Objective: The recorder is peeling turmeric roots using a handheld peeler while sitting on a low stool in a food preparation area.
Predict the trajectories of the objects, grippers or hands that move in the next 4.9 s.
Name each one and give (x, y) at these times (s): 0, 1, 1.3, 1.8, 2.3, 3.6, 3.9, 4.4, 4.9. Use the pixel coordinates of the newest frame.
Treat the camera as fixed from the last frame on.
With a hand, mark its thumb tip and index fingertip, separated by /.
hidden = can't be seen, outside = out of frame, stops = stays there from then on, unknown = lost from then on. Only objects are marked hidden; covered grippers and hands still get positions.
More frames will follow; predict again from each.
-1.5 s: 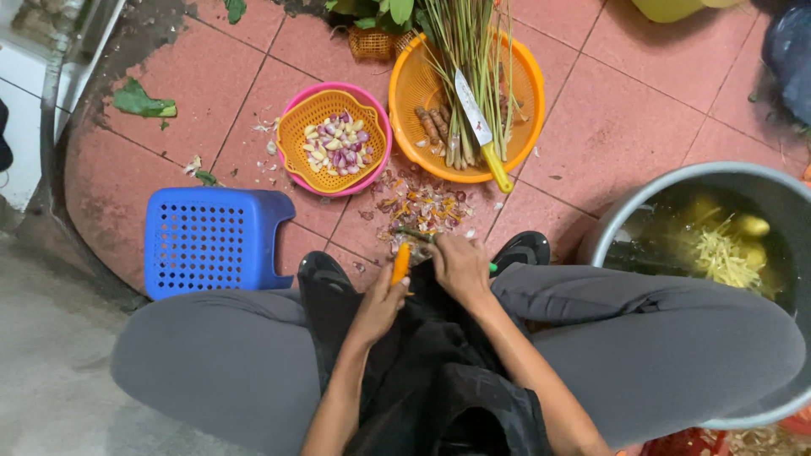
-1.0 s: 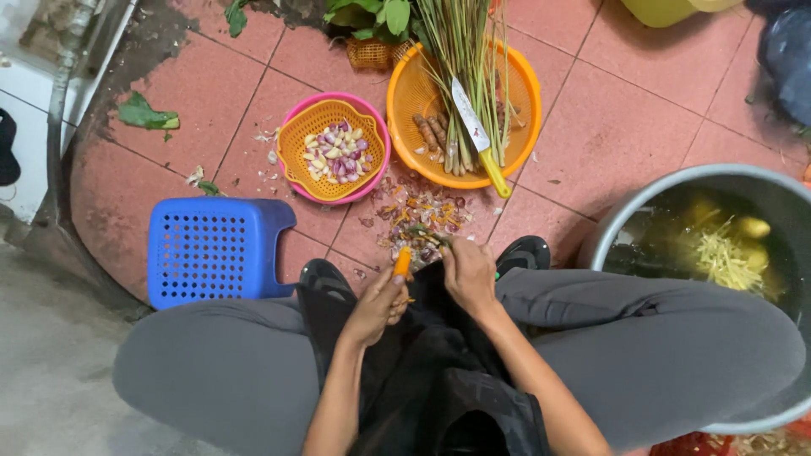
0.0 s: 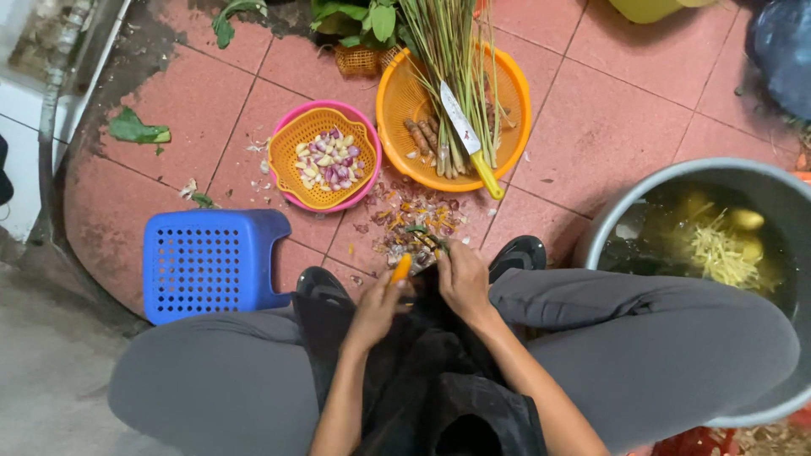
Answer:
green-handled peeler: (438, 246) (473, 247) (489, 232) (502, 240) (494, 268) (424, 267) (424, 260) (420, 269) (444, 246)
short peeled turmeric root: (400, 270) (338, 162) stops
long turmeric root: (417, 137) (434, 147) (438, 150) (452, 220) (449, 285) (398, 275) (400, 275) (400, 280) (397, 272)
left hand: (402, 283)/(407, 279) (437, 147)/(435, 128) (435, 166)/(431, 161) (438, 233)/(431, 203) (431, 295)/(436, 276) (385, 276)/(401, 289) (396, 289)/(406, 283) (389, 285)/(402, 284) (381, 284)/(397, 281)
right hand: (442, 252)/(447, 243) (474, 241)/(469, 252) (485, 228)/(480, 235) (475, 235)/(464, 227) (465, 277)/(458, 260) (425, 271)/(428, 258) (422, 271)/(424, 258) (423, 272)/(424, 258) (440, 254)/(441, 243)

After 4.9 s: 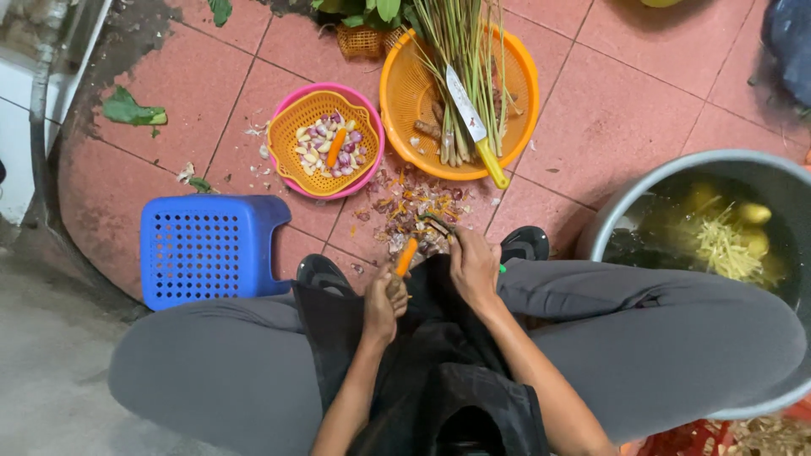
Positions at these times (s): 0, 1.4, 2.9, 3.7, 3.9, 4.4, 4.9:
green-handled peeler: (451, 236) (441, 245) (453, 235) (453, 235) (448, 243) (426, 249) (440, 240)
left hand: (387, 274)/(403, 270) (405, 269)/(411, 259) (391, 267)/(396, 274) (399, 272)/(405, 259) (396, 267)/(400, 257) (388, 268)/(391, 265) (391, 271)/(385, 262)
right hand: (446, 244)/(448, 232) (439, 251)/(446, 235) (443, 246)/(449, 241) (450, 243)/(455, 225) (444, 253)/(451, 238) (422, 264)/(437, 262) (431, 254)/(445, 255)

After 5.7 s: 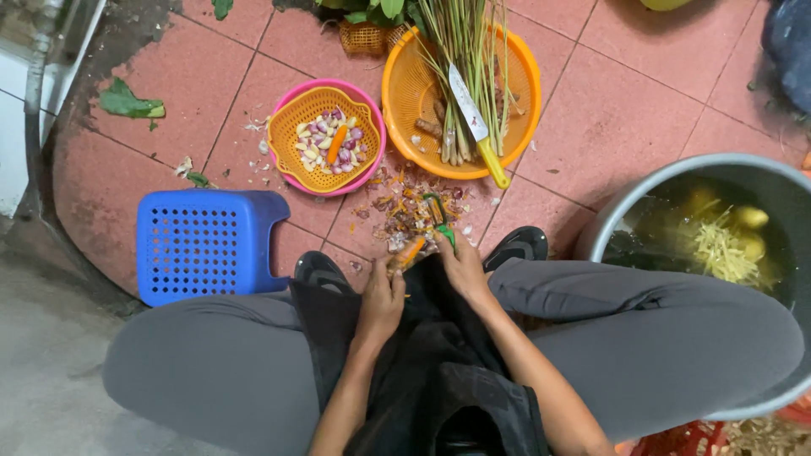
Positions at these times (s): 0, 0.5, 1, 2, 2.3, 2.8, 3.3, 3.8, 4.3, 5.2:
green-handled peeler: (442, 229) (442, 230) (414, 255) (439, 237) (408, 262) (409, 264) (425, 245) (447, 236) (448, 241) (453, 249)
long turmeric root: (407, 255) (418, 261) (394, 260) (392, 252) (394, 245) (396, 246) (396, 249) (390, 248) (393, 258) (416, 260)
left hand: (398, 274)/(393, 258) (402, 265)/(417, 279) (383, 263)/(397, 277) (379, 265)/(389, 272) (385, 264)/(382, 254) (391, 266)/(385, 259) (386, 266)/(387, 263) (379, 274)/(378, 261) (374, 268)/(390, 267) (392, 265)/(403, 271)
right hand: (436, 240)/(443, 244) (434, 237)/(433, 241) (416, 266)/(428, 264) (430, 247)/(443, 249) (409, 270)/(422, 263) (411, 271)/(423, 267) (422, 256)/(433, 253) (439, 251)/(453, 251) (444, 251)/(452, 252) (426, 266)/(429, 258)

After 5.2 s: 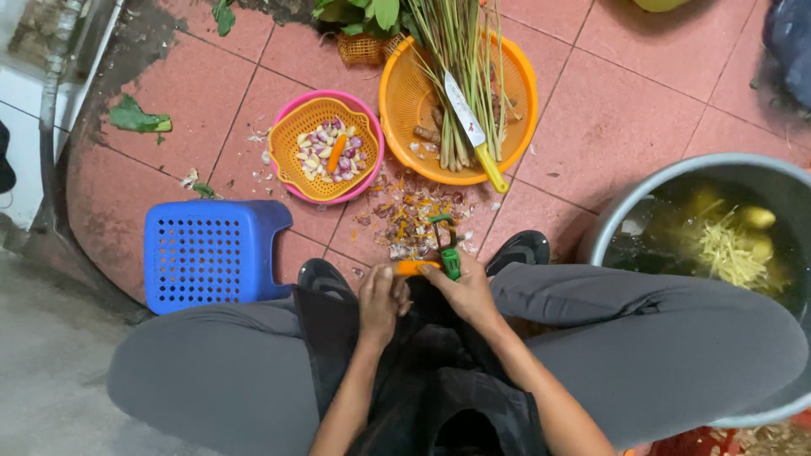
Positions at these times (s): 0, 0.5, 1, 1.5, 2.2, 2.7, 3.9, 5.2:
green-handled peeler: (449, 256) (429, 257) (427, 252) (421, 260) (424, 262) (432, 260) (430, 259) (424, 262)
long turmeric root: (413, 267) (396, 271) (389, 267) (391, 268) (395, 272) (391, 268) (397, 279) (401, 271)
left hand: (389, 272)/(400, 278) (381, 265)/(408, 268) (377, 268)/(394, 277) (385, 273)/(396, 267) (386, 277)/(398, 273) (395, 273)/(397, 265) (394, 273)/(404, 271) (405, 274)/(408, 278)
right hand: (422, 273)/(426, 265) (435, 264)/(441, 252) (433, 261)/(441, 257) (426, 262)/(440, 264) (430, 260)/(445, 263) (427, 266)/(428, 252) (430, 264)/(433, 246) (424, 264)/(425, 251)

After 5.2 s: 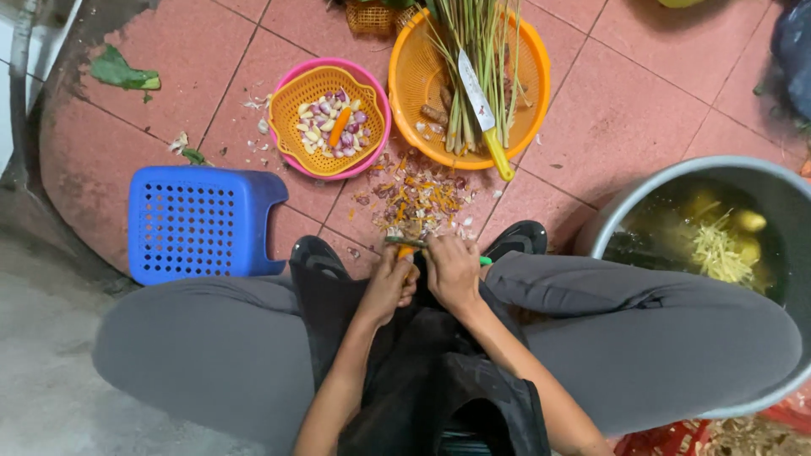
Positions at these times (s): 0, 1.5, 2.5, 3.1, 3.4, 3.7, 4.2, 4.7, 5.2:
green-handled peeler: (431, 247) (443, 229) (430, 248) (450, 228) (459, 221) (461, 222) (466, 219) (476, 219) (489, 213)
long turmeric root: (404, 255) (407, 251) (408, 243) (405, 249) (397, 249) (357, 203) (350, 142) stops
brown knobby turmeric root: (435, 114) (435, 114) (435, 114) (435, 114) (435, 114) (435, 114) (441, 136) (447, 155) (452, 171)
left hand: (409, 258)/(411, 262) (416, 259)/(414, 258) (413, 258)/(406, 252) (413, 263)/(400, 247) (393, 255)/(407, 246) (363, 207)/(361, 196) (399, 91)/(441, 86) (432, 142)/(431, 139) (423, 178)/(424, 176)
right hand: (430, 248)/(432, 236) (439, 239)/(442, 226) (435, 247)/(438, 233) (447, 233)/(450, 224) (456, 227)/(457, 224) (455, 228)/(453, 230) (465, 225)/(459, 225) (476, 225)/(469, 234) (485, 216)/(480, 220)

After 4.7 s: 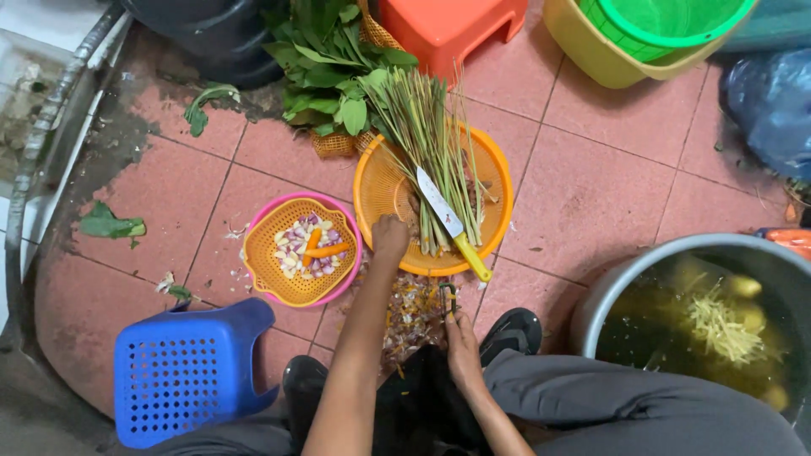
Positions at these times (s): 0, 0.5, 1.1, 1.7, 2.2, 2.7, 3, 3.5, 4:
green-handled peeler: (450, 310) (460, 307) (433, 360) (393, 371) (396, 352) (381, 368) (414, 338) (376, 371) (407, 336)
brown knobby turmeric root: (407, 260) (415, 272) (384, 362) (363, 387) (365, 378) (365, 362) (365, 373) (355, 376) (358, 379)
left hand: (403, 228)/(402, 224) (393, 272)/(394, 269) (374, 372)/(373, 340) (355, 366)/(375, 365) (353, 370)/(372, 367) (353, 363)/(370, 369) (351, 370)/(366, 362) (344, 363)/(360, 358) (345, 364)/(361, 360)
right hand: (450, 317)/(445, 326) (456, 311)/(452, 315) (417, 348)/(416, 342) (397, 376)/(399, 361) (392, 360)/(389, 349) (385, 370)/(384, 356) (403, 348)/(403, 339) (374, 376)/(374, 363) (406, 342)/(409, 327)

